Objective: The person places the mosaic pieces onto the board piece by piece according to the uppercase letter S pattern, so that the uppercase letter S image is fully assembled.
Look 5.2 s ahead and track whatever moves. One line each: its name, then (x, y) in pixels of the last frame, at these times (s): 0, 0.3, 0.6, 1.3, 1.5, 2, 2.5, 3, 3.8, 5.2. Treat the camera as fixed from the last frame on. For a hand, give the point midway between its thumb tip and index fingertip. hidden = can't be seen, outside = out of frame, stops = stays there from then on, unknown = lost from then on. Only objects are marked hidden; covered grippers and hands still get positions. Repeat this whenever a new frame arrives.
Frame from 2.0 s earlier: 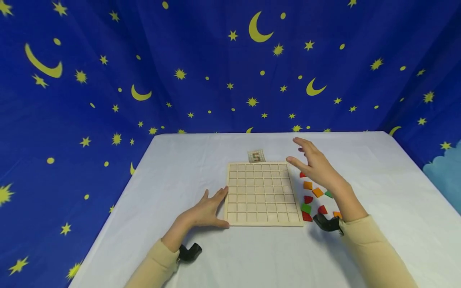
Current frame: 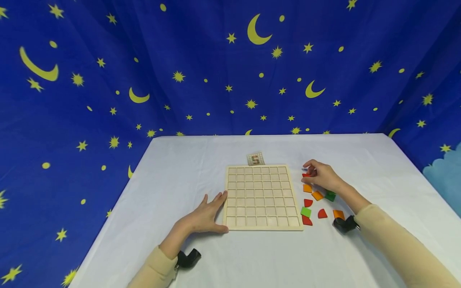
red quarter-circle mosaic piece: (306, 175) (305, 176) (305, 176) (307, 160) (305, 158) (295, 158) (285, 157) (273, 160) (267, 167) (265, 177)
right hand: (301, 174) (301, 175) (301, 175) (304, 158) (302, 155) (293, 154) (283, 153) (272, 156) (265, 164) (262, 175)

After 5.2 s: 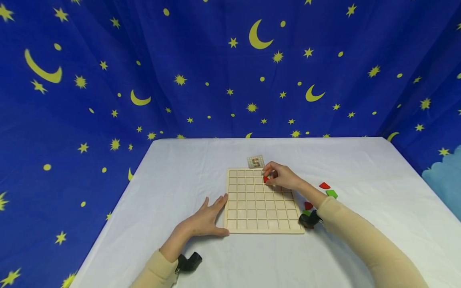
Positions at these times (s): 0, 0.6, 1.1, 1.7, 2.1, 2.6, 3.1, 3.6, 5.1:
orange square mosaic piece: (308, 191) (308, 191) (308, 191) (308, 191) (308, 191) (308, 191) (308, 191) (309, 191) (289, 162)
right hand: (263, 178) (263, 176) (266, 162) (290, 167) (306, 172) (310, 183) (308, 189) (308, 189) (289, 160)

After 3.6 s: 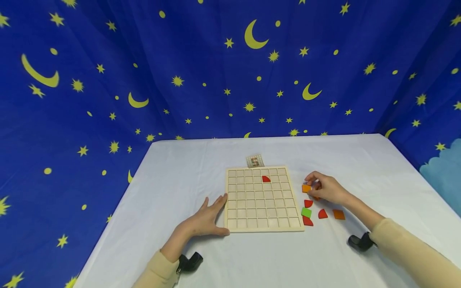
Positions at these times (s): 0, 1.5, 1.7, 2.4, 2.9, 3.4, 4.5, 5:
orange square mosaic piece: (307, 189) (287, 160) (279, 161) (263, 163) (260, 165) (258, 167) (258, 178) (257, 180)
right hand: (306, 187) (287, 159) (280, 159) (264, 162) (261, 164) (260, 166) (258, 177) (257, 178)

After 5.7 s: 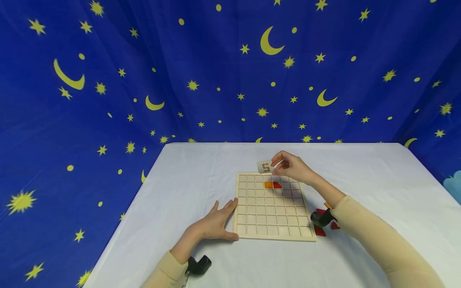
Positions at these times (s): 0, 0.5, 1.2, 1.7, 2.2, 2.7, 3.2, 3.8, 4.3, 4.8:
right hand: (272, 169) (303, 161) (341, 164) (343, 168) (341, 175) (336, 187) (335, 188) (334, 186) (332, 184) (330, 187)

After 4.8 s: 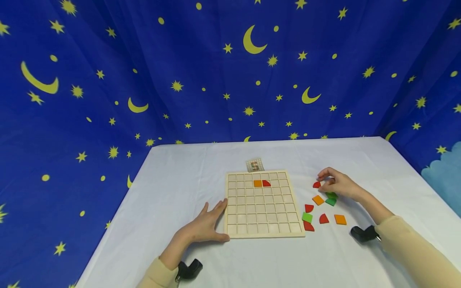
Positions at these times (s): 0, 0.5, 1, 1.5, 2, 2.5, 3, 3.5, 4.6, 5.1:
red quarter-circle mosaic piece: (317, 185) (316, 184) (314, 168) (306, 162) (282, 163) (260, 166) (250, 171) (249, 175) (248, 184) (249, 184)
right hand: (317, 182) (317, 183) (316, 166) (307, 160) (283, 161) (260, 165) (251, 169) (250, 173) (248, 182) (244, 167)

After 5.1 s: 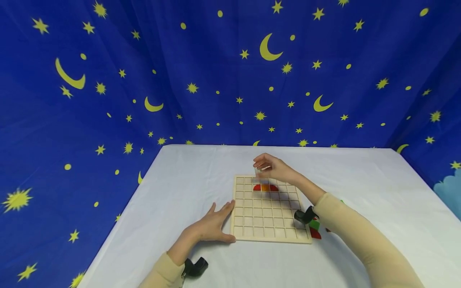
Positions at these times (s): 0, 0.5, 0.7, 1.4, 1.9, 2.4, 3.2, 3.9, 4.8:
light green square mosaic piece: (341, 203) (341, 203) (341, 203) (341, 203) (341, 203) (341, 203) (341, 202) (341, 202) (342, 189)
right hand: (254, 169) (258, 167) (266, 166) (316, 174) (342, 184) (341, 194) (339, 200) (340, 202) (341, 187)

